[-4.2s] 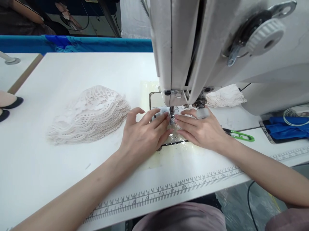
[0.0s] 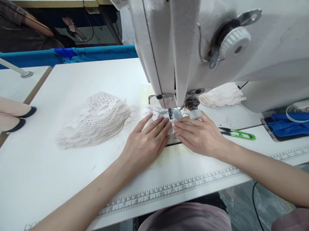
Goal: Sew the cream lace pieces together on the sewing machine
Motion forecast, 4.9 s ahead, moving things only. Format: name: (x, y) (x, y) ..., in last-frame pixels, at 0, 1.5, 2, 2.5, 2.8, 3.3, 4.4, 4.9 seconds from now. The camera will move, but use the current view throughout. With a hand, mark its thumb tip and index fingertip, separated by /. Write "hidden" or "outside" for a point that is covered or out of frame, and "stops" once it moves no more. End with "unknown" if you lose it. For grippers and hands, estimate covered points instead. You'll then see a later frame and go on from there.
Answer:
cream lace piece: (159, 117) (153, 113) (147, 110) (160, 153) (148, 150) (149, 161) (144, 158) (144, 157)
left hand: (169, 135)/(173, 124) (169, 133)/(172, 123) (161, 124)/(164, 118) (153, 124)/(153, 133) (151, 120)/(149, 131) (167, 147)/(160, 140) (163, 134)/(162, 132) (160, 131)/(164, 128)
right hand: (177, 134)/(173, 128) (177, 129)/(173, 121) (181, 126)/(174, 121) (177, 149)/(165, 135) (176, 149)/(169, 136) (177, 152)/(164, 131) (174, 141)/(173, 137) (171, 141)/(168, 133)

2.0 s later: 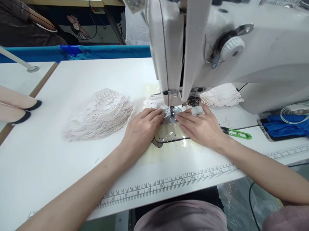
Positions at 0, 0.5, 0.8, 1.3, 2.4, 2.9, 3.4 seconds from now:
cream lace piece: (151, 107) (162, 146) (152, 143) (152, 153) (147, 151) stops
left hand: (163, 120)/(166, 115) (157, 118)/(156, 128) (155, 115)/(153, 126) (169, 141)/(163, 135) (165, 129)/(165, 128) (163, 127)/(166, 124) (163, 127)/(166, 124)
right hand: (182, 124)/(176, 119) (179, 143)/(167, 130) (178, 143)/(171, 131) (178, 146)/(167, 126) (176, 135)/(174, 132) (173, 135)/(171, 129) (169, 145)/(164, 135)

